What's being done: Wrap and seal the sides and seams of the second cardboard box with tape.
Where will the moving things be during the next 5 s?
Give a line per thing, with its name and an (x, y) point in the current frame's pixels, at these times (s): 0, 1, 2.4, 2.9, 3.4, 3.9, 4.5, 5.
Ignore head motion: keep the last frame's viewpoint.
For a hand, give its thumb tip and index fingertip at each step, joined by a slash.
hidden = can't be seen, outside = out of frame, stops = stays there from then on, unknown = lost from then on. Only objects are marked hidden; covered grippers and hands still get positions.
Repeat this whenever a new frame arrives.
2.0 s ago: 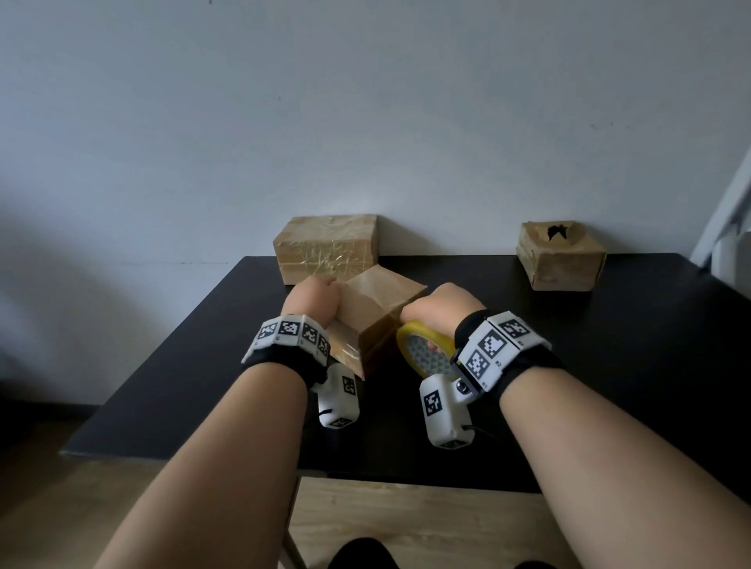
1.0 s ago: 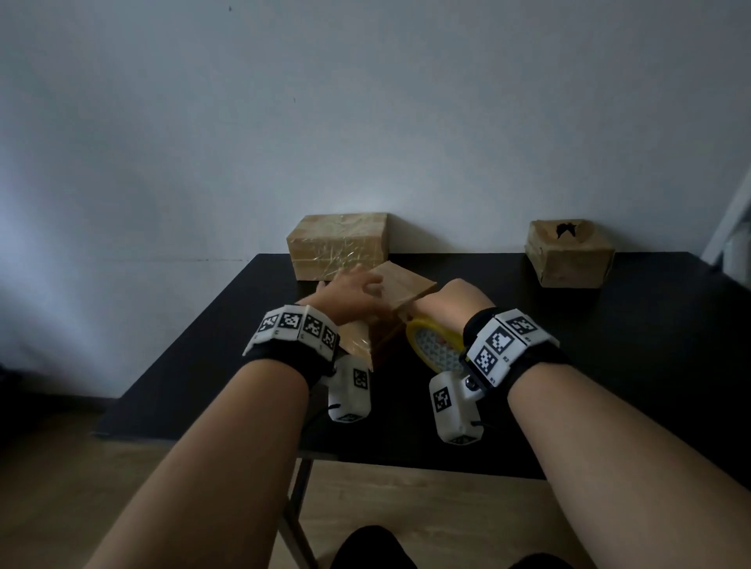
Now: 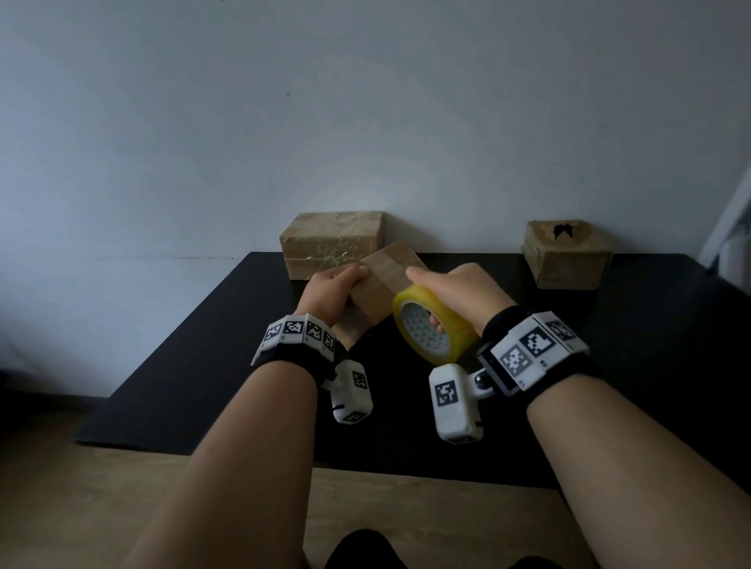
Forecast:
small cardboard box with a torn white label: (378, 291) (363, 296) (377, 291) (378, 289) (370, 292) (365, 296) (366, 294) (355, 301)
yellow roll of packing tape: (432, 325) (405, 338) (425, 318) (434, 350) (418, 341) (400, 334) (400, 335) (400, 292)
left hand: (365, 264)/(370, 266) (341, 263)/(341, 256) (366, 277)/(357, 262) (356, 269)/(354, 263) (342, 274)/(341, 290) (339, 274)/(345, 252) (362, 322)/(350, 274) (362, 290)/(361, 269)
right hand: (409, 269)/(423, 307) (385, 292)/(403, 306) (402, 271)/(412, 301) (407, 300)/(423, 328) (390, 305)/(409, 322) (375, 300)/(389, 305) (373, 297)/(388, 303) (386, 242)/(398, 268)

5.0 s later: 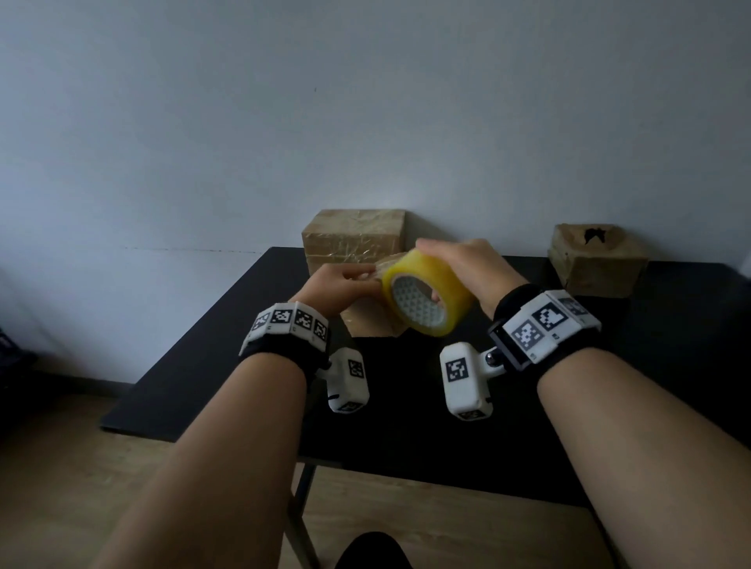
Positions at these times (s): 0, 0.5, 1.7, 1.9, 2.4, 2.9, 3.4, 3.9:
small cardboard box with a torn white label: (378, 300) (387, 288) (382, 278) (377, 278) (366, 281) (372, 284) (377, 298) (380, 288)
yellow roll of packing tape: (425, 293) (444, 329) (409, 334) (405, 330) (398, 326) (412, 329) (420, 304) (432, 339)
left hand: (385, 290)/(384, 268) (374, 284)/(381, 278) (370, 253)/(360, 267) (354, 246)/(351, 270) (335, 255)/(333, 279) (348, 265)/(354, 266) (376, 286)/(360, 263) (357, 268)/(359, 271)
right hand: (413, 242)/(424, 269) (413, 286)/(437, 301) (387, 289)/(404, 297) (383, 285)/(400, 294) (368, 280)/(392, 296) (397, 282)/(405, 312) (405, 252)/(420, 286) (405, 294)/(435, 321)

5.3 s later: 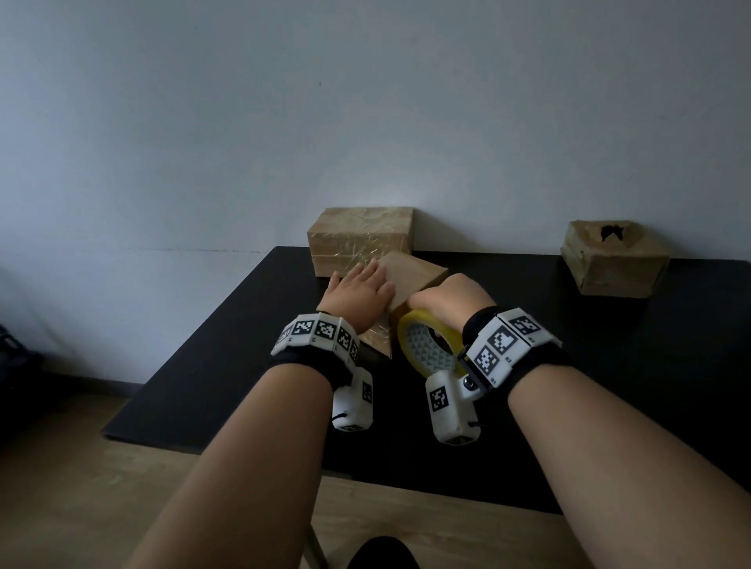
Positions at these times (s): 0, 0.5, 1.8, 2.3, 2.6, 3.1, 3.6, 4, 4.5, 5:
small cardboard box with a torn white label: (394, 296) (392, 294) (401, 286) (385, 278) (389, 284) (389, 286) (390, 294) (384, 305) (405, 285) (397, 284)
yellow roll of packing tape: (431, 344) (436, 343) (452, 345) (419, 337) (423, 337) (425, 335) (429, 311) (426, 290) (445, 345) (441, 337)
left hand: (383, 285)/(379, 265) (401, 309)/(381, 275) (366, 257)/(357, 300) (354, 257)/(345, 268) (385, 258)/(368, 279) (365, 275)/(376, 276) (386, 298)/(368, 262) (384, 275)/(383, 266) (367, 276)/(372, 285) (360, 275)/(367, 284)
right hand: (406, 303)/(422, 307) (405, 302)/(427, 311) (417, 291)/(448, 315) (396, 288)/(417, 301) (395, 289)/(415, 300) (399, 277)/(414, 300) (413, 275)/(417, 300) (408, 250)/(416, 277) (412, 296)/(455, 323) (416, 296)/(448, 310)

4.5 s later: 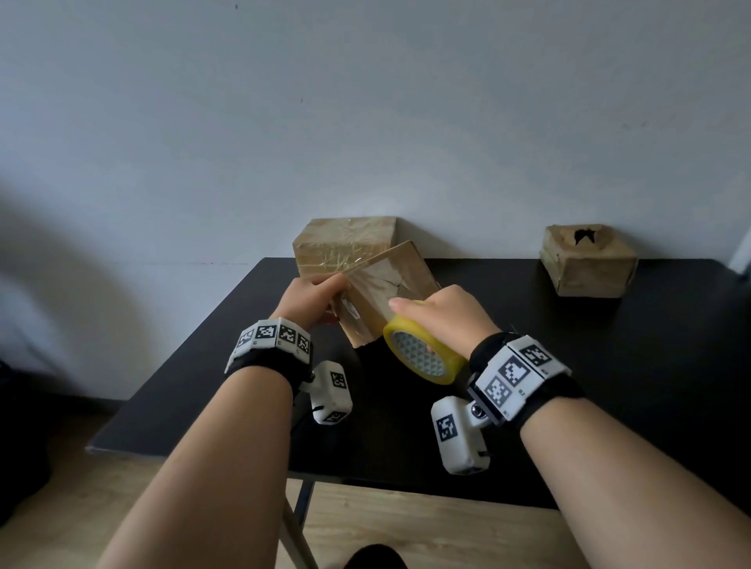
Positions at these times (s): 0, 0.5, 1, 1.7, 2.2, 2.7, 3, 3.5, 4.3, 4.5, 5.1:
small cardboard box with a torn white label: (385, 292) (377, 290) (376, 291) (369, 291) (361, 310) (367, 314) (369, 314) (371, 314) (371, 323) stops
yellow roll of packing tape: (424, 348) (420, 341) (405, 346) (410, 345) (418, 338) (433, 328) (436, 340) (423, 352) (456, 333) (454, 331) (458, 327)
left hand: (348, 284)/(353, 293) (342, 284)/(348, 292) (340, 281)/(347, 291) (362, 266)/(347, 284) (344, 286)/(334, 323) (350, 286)/(347, 318) (349, 288)/(343, 320) (369, 289)/(365, 267) (388, 300)/(374, 279) (401, 301)/(383, 282) (413, 310)/(381, 281)
right hand: (390, 302)/(432, 327) (395, 302)/(426, 314) (391, 306)/(408, 321) (377, 301)/(406, 314) (386, 301)/(409, 313) (401, 295)/(425, 301) (406, 309)/(426, 316) (388, 313)/(412, 310) (426, 290)/(453, 314) (438, 289)/(455, 309) (487, 283)/(484, 282)

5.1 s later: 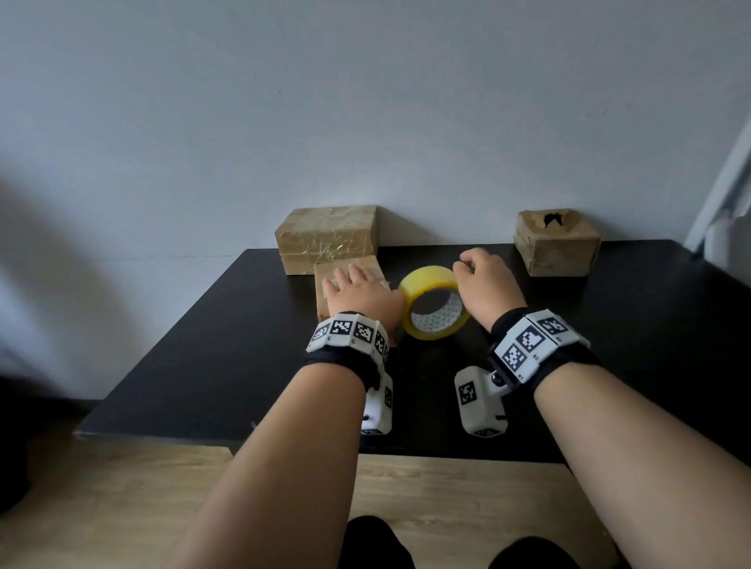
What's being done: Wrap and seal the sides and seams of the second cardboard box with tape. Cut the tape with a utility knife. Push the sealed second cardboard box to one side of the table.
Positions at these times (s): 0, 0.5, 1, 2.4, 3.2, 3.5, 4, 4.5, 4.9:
yellow roll of packing tape: (433, 303) (430, 302) (430, 302) (430, 302) (425, 304) (426, 313) (428, 295) (440, 278) (439, 278)
yellow and black utility knife: hidden (506, 345) (503, 278) (478, 262) hidden hidden (481, 343) stops
left hand: (390, 289)/(360, 263) (388, 289)/(358, 263) (374, 281)/(356, 262) (395, 291)/(380, 292) (394, 299)/(375, 274) (391, 308)/(378, 277) (389, 313)/(382, 280) (402, 270)/(403, 259) (410, 252)/(413, 251)
right hand: (458, 261)/(457, 261) (489, 348)/(517, 331) (495, 277)/(494, 294) (468, 265)/(460, 266) (426, 262)/(419, 249) (415, 282)/(418, 292) (434, 288)/(425, 284) (451, 278)/(439, 265) (448, 275)/(441, 259)

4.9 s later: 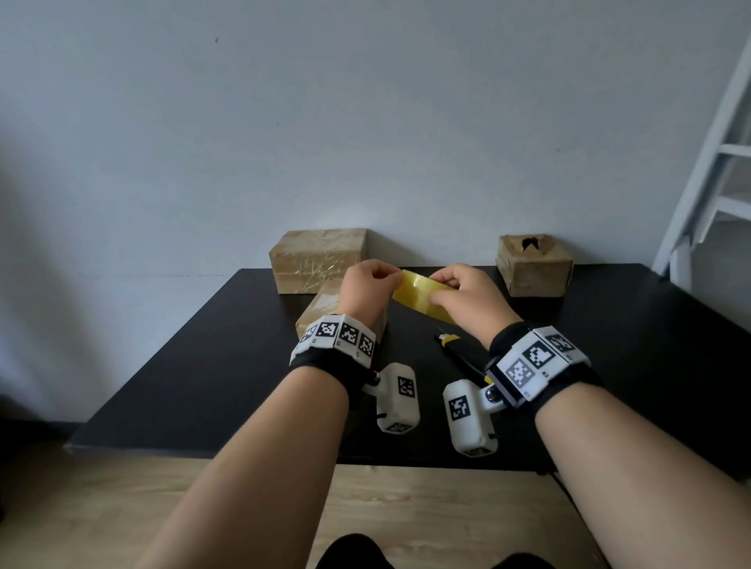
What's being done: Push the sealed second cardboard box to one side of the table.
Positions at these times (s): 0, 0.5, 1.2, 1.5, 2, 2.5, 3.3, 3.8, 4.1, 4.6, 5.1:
small cardboard box with a torn white label: (337, 319) (337, 319) (337, 319) (337, 319) (337, 319) (345, 325) (344, 336) (337, 312) (338, 311) (348, 292) (412, 242)
yellow roll of packing tape: (425, 297) (423, 302) (425, 308) (424, 307) (438, 305) (469, 327) stops
left hand: (398, 273)/(400, 272) (394, 275)/(395, 271) (397, 284)/(403, 282) (396, 281)/(403, 287) (381, 273)/(390, 271) (334, 303)/(321, 297) (343, 305)/(327, 293) (345, 292)/(312, 287) (348, 296)/(308, 286) (345, 289)/(324, 296) (392, 250)/(374, 248)
right hand: (432, 294)/(426, 279) (429, 289)/(428, 275) (429, 292)/(428, 281) (428, 293)/(427, 281) (442, 306)/(441, 293) (420, 305)/(417, 297) (370, 305)/(403, 307) (362, 300)/(406, 298) (363, 299)/(397, 300) (370, 285)/(411, 288) (433, 254)/(455, 255)

